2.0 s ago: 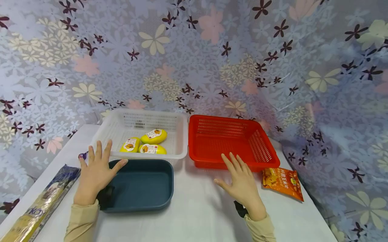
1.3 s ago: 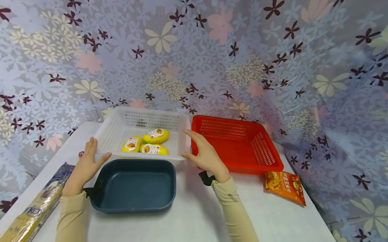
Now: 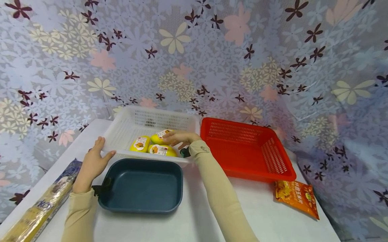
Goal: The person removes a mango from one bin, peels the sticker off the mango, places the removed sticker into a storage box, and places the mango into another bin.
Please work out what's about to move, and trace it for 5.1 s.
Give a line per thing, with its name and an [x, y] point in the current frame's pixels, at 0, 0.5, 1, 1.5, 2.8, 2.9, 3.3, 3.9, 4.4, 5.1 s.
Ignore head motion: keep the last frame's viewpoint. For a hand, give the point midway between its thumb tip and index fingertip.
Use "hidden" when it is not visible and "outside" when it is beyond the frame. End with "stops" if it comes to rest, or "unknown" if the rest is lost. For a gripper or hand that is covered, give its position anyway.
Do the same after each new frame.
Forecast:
yellow mango: [162, 151] [162, 151] [162, 151] [162, 152] [173, 145] [175, 145] [187, 163] [200, 193] [212, 209] [213, 211]
white printed fruit sticker: [159, 150] [159, 150] [157, 150] [157, 150] [171, 141] [174, 142] [187, 160] [202, 189] [213, 203] [210, 203]
left hand: [115, 144] [115, 144] [115, 145] [115, 144] [116, 145] [115, 145] [116, 145] [140, 148] [171, 162] [211, 198]
right hand: [168, 139] [165, 145] [166, 149] [165, 149] [179, 140] [181, 142] [194, 158] [207, 186] [215, 197] [215, 198]

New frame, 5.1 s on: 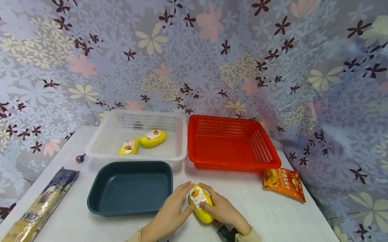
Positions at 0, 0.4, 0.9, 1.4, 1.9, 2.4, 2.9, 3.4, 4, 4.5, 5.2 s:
white printed fruit sticker: [198, 198] [197, 198] [198, 201] [199, 205] [203, 204] [156, 181] [152, 179] [156, 176] stops
left hand: [198, 192] [196, 194] [198, 194] [200, 196] [209, 202] [161, 172] [156, 175] [159, 175] [160, 173] [162, 173] [181, 161]
right hand: [204, 193] [203, 193] [205, 202] [203, 205] [203, 201] stops

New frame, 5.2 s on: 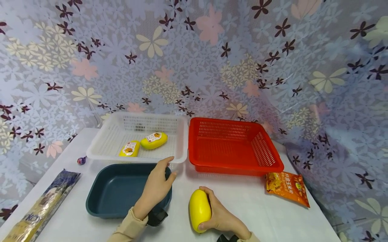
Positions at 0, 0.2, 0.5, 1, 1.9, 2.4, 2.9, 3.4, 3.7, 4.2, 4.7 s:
yellow mango: [200, 210] [200, 211] [200, 211] [202, 210] [232, 191] [239, 165] [235, 143] [215, 133] [208, 136] [206, 142] [202, 143]
left hand: [181, 164] [189, 161] [198, 157] [207, 155] [205, 157] stops
right hand: [202, 203] [203, 203] [203, 203] [205, 202] [236, 183] [244, 159] [241, 138] [221, 127] [213, 130] [211, 135] [213, 130]

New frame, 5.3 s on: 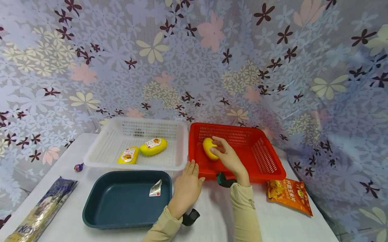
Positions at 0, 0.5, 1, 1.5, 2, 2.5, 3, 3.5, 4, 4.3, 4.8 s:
white printed fruit sticker: [153, 143] [153, 143] [153, 143] [153, 143] [153, 143] [153, 143] [153, 143] [153, 143] [159, 141] [158, 134] [149, 136]
left hand: [206, 170] [202, 174] [180, 164] [169, 160] [162, 150] [158, 119] [159, 124] [164, 136] [169, 142] [169, 134] [163, 132]
right hand: [215, 142] [219, 150] [191, 160] [179, 159] stops

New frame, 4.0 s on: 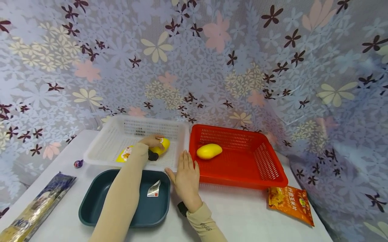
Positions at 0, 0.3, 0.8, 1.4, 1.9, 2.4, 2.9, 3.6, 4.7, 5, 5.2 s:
yellow mango: [158, 147] [159, 141] [154, 142] [155, 166] [169, 190] [187, 208] [194, 221] [199, 222] [199, 218] stops
white printed fruit sticker: [159, 141] [159, 134] [150, 136] [148, 160] [160, 183] [183, 198] [195, 210] [202, 218] stops
left hand: [170, 143] [170, 135] [164, 133] [165, 152] [180, 173] [201, 189] [208, 203] [207, 199] [203, 209] stops
right hand: [179, 160] [179, 159] [179, 160] [179, 160] [185, 161] [217, 156] [225, 173] [207, 207] [203, 210] stops

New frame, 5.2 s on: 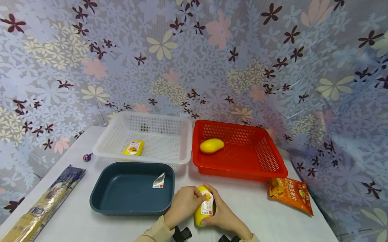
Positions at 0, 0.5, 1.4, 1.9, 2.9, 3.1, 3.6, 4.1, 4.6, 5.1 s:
white printed fruit sticker: [207, 203] [209, 207] [153, 173] [147, 176] [143, 178] stops
left hand: [208, 198] [216, 199] [155, 172] [147, 171] [146, 172] [147, 173] [152, 177] [153, 173] [184, 159] [211, 153]

